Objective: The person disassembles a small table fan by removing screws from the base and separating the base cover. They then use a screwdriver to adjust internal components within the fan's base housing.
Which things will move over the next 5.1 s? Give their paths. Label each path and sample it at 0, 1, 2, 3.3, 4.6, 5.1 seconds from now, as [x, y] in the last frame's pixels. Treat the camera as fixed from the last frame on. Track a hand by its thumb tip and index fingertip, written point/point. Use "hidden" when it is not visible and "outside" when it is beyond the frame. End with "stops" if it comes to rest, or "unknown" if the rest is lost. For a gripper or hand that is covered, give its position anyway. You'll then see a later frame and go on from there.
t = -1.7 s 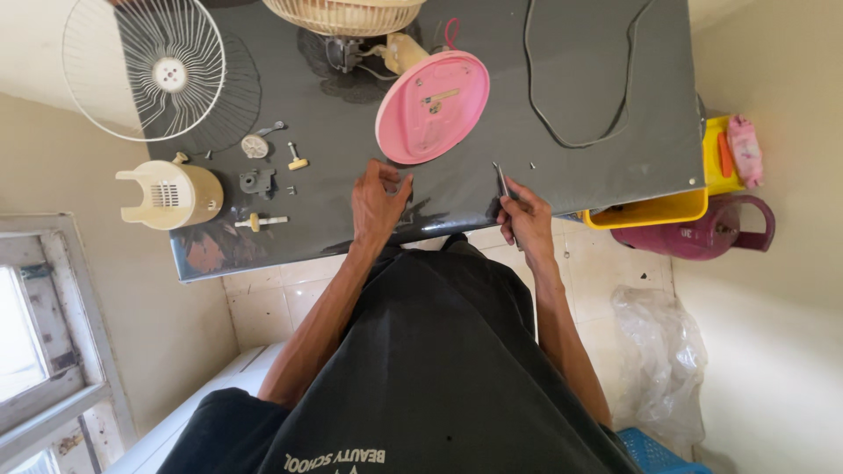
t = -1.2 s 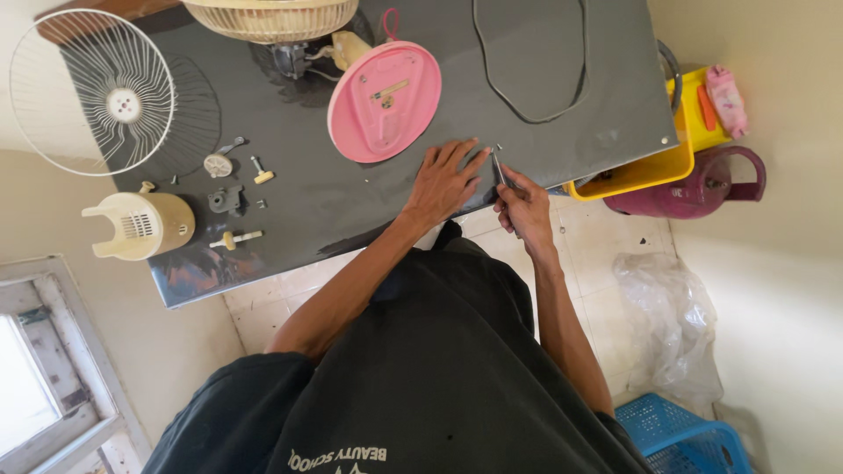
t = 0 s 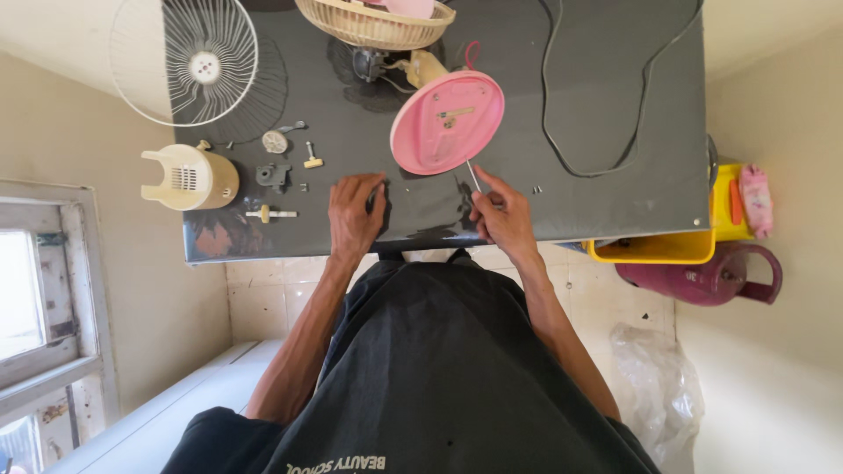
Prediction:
purple-handled screwdriver: [478, 188] [450, 121] [449, 120] [458, 145] stops
left hand: [381, 188]/[382, 174] [423, 84]/[414, 62] stops
right hand: [474, 193]/[473, 166] [445, 129]/[443, 95] [445, 128]/[441, 96] [448, 118]/[435, 82] [446, 112]/[430, 86] [434, 114]/[429, 85]

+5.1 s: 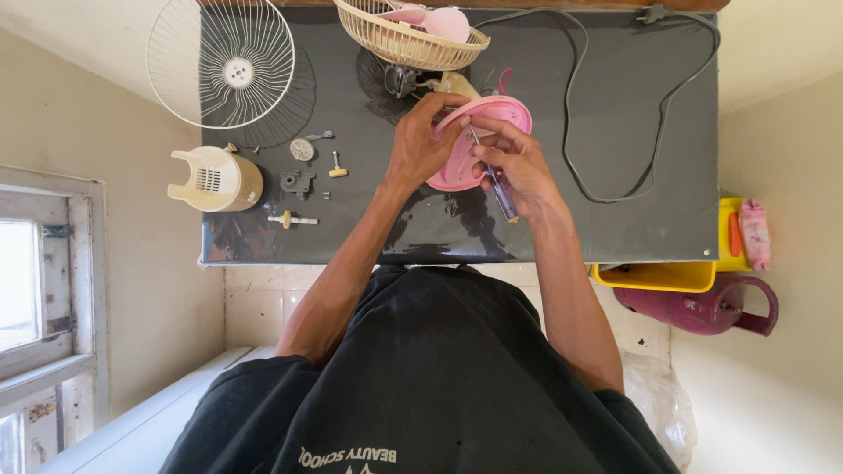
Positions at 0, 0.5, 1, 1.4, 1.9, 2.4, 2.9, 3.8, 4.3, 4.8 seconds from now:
purple-handled screwdriver: [494, 176] [509, 173] [514, 169] [535, 180] [544, 257] [612, 279] [616, 262] [598, 236] [542, 208] [559, 158]
small metal screw: hidden hidden hidden [473, 138] [492, 215] hidden hidden hidden [561, 220] [561, 220]
left hand: [465, 119]/[463, 100] [465, 121]/[467, 99] [465, 122]/[466, 100] [462, 151]/[471, 129] [493, 215]/[501, 202] [545, 239]/[565, 225] [538, 243]/[552, 229] [507, 238]/[518, 225] [433, 217]/[438, 206] [454, 172]/[429, 129]
right hand: [477, 150]/[472, 122] [477, 155]/[475, 121] [481, 154]/[475, 127] [488, 170]/[484, 141] [502, 238]/[501, 213] [563, 257]/[566, 229] [568, 247]/[570, 221] [569, 233]/[568, 200] [524, 207]/[528, 176] [541, 157]/[552, 127]

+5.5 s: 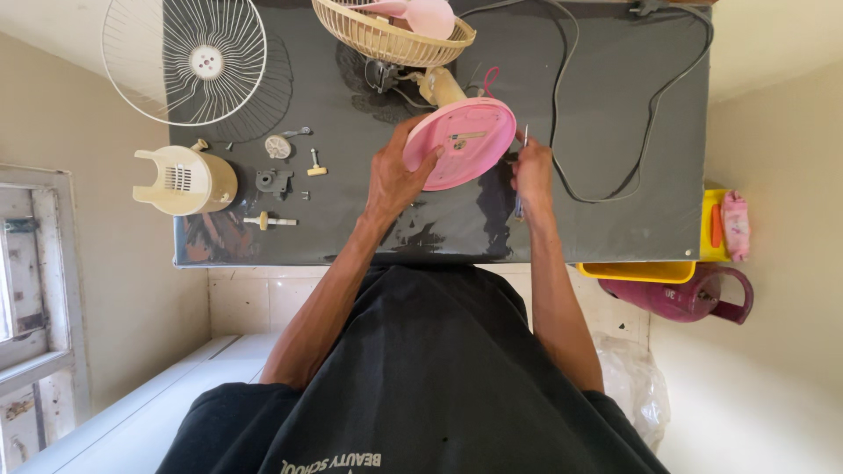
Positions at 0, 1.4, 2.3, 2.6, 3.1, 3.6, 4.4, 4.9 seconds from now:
purple-handled screwdriver: [522, 174] [504, 162] stops
round pink fan base cover: [458, 144] [440, 142] [437, 147] [439, 163] [444, 180] [436, 211] [446, 213] [448, 214]
left hand: [441, 151]/[424, 116] [430, 135]/[417, 104] [423, 140]/[397, 118] [426, 157]/[403, 133] [431, 178]/[412, 153] [419, 211]/[404, 195] [413, 216]/[413, 206] [422, 221]/[408, 187]
right hand: [522, 152]/[511, 141] [444, 137]/[470, 119] [448, 144]/[487, 132] [449, 161]/[488, 149] [453, 181]/[490, 163] [463, 214]/[474, 205] [477, 225]/[475, 214] [486, 226]/[485, 215]

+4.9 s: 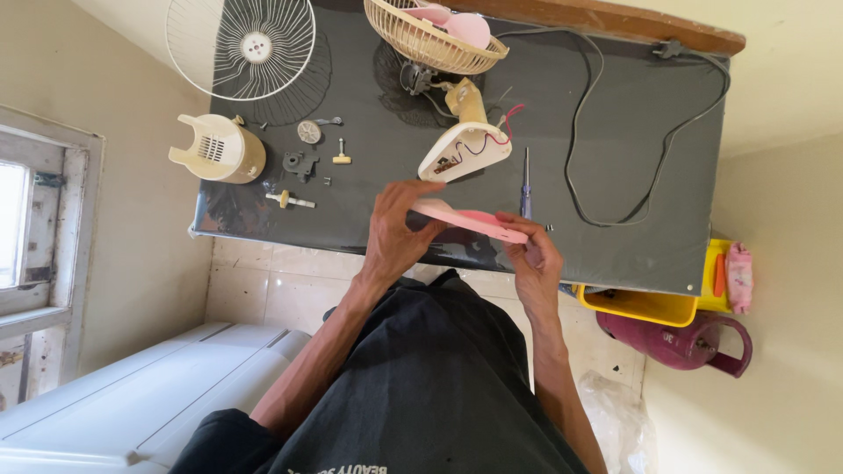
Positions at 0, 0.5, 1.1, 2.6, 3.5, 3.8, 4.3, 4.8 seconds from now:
round pink fan base cover: [468, 221] [488, 217] [537, 193] [650, 141] [640, 118] [637, 119] [635, 112] [635, 112]
left hand: [444, 221]/[438, 185] [418, 239]/[456, 193] [512, 203]/[499, 155] [664, 120]/[650, 82] [648, 104]/[671, 74] [656, 110]/[674, 82] [659, 115]/[678, 82] [616, 170]/[637, 138]
right hand: [505, 236]/[505, 226] [538, 287]/[532, 257] [578, 245]/[624, 220] [733, 147]/[759, 136] [709, 116]/[725, 98] [689, 127]/[714, 95] [685, 130]/[712, 96] [661, 156]/[668, 131]

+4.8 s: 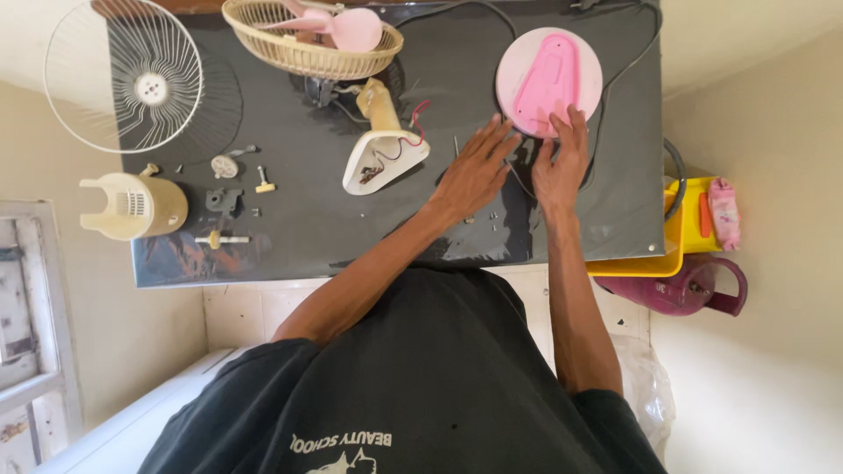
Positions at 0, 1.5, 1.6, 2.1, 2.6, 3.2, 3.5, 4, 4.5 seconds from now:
purple-handled screwdriver: [460, 165] [460, 165] [460, 165] [460, 165] [452, 179] [464, 181] [444, 176] [449, 117] [436, 186]
cream table fan body: [375, 101] [366, 110] [362, 109] [353, 116] [343, 128] [343, 128] [345, 128] [341, 112] [340, 116]
left hand: [506, 167]/[516, 132] [348, 186]/[352, 167] [343, 183]/[348, 164] [341, 189]/[342, 169] [319, 229]/[308, 203] [317, 222]/[301, 197] [332, 197]/[329, 176] [331, 168]/[340, 154] [336, 177]/[341, 157]
right hand: [550, 142]/[550, 116] [401, 125]/[400, 102] [399, 123]/[399, 100] [416, 152]/[417, 123] [434, 213]/[427, 194] [438, 217]/[445, 188] [412, 184]/[408, 175] [393, 123]/[395, 122] [403, 211]/[398, 191]

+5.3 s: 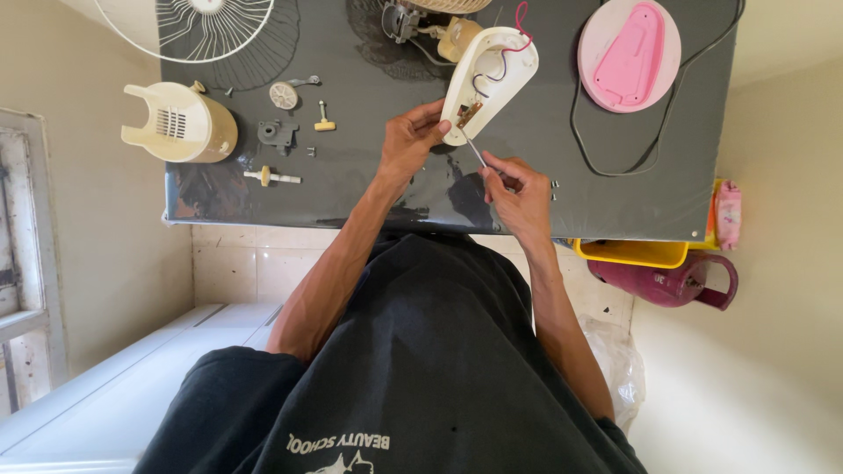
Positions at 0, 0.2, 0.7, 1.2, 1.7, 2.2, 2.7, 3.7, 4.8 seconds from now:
purple-handled screwdriver: [487, 163] [487, 164] [482, 161] [481, 177] [474, 168] [479, 168] [473, 172] [476, 164] [473, 174]
left hand: [448, 124]/[447, 103] [449, 125]/[448, 103] [449, 130]/[450, 107] [446, 137]/[449, 118] [447, 140]/[450, 120] [444, 141]/[446, 121] [442, 142]/[446, 119] [453, 149]/[448, 123] [465, 132]/[453, 121]
right hand: [486, 170]/[482, 153] [485, 170]/[483, 153] [479, 166]/[479, 151] [481, 169]/[464, 165] [479, 170]/[478, 170] [476, 178]/[484, 162] [471, 178]/[478, 175] [480, 173]/[478, 163] [476, 184]/[475, 171]

